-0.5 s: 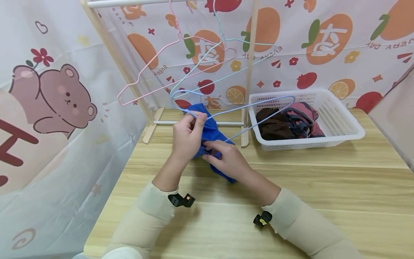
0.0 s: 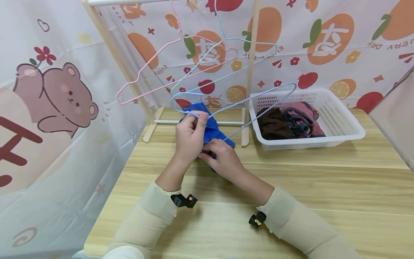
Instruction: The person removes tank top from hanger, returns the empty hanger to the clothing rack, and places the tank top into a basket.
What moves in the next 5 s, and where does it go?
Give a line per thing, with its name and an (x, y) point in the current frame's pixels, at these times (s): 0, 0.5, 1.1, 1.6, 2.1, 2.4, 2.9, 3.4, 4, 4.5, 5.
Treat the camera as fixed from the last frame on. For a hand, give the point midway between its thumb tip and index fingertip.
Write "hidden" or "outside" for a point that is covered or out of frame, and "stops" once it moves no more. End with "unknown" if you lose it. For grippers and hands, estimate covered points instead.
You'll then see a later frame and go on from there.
blue tank top: (211, 135) (208, 134) (203, 135) (202, 138) (201, 138) (201, 138) (203, 138) stops
blue wire hanger: (215, 124) (211, 118) (201, 108) (191, 95) (182, 92) (178, 91) (165, 90) (112, 79) (67, 66) (81, 74) (119, 62)
left hand: (196, 116) (185, 112) (168, 106) (153, 102) (146, 101) (141, 100) (126, 98) (67, 79) (0, 54) (50, 50) (91, 30)
right hand: (189, 154) (192, 154) (195, 154) (198, 154) (198, 150) (198, 149) (200, 154) (201, 156) (202, 165) (203, 166) (204, 168)

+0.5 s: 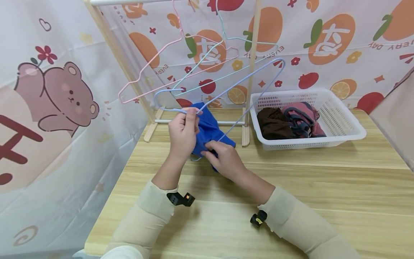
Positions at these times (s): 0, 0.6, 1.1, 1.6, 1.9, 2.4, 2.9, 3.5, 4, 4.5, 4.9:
blue wire hanger: (212, 118) (202, 107) (191, 94) (183, 91) (179, 90) (166, 89) (114, 79) (68, 66) (82, 73) (120, 61) hidden
left hand: (186, 112) (169, 105) (154, 101) (147, 100) (142, 100) (127, 97) (69, 78) (2, 53) (51, 49) (93, 30) unknown
right hand: (193, 153) (195, 154) (199, 154) (199, 150) (198, 149) (200, 154) (201, 155) (202, 165) (203, 166) (204, 168) unknown

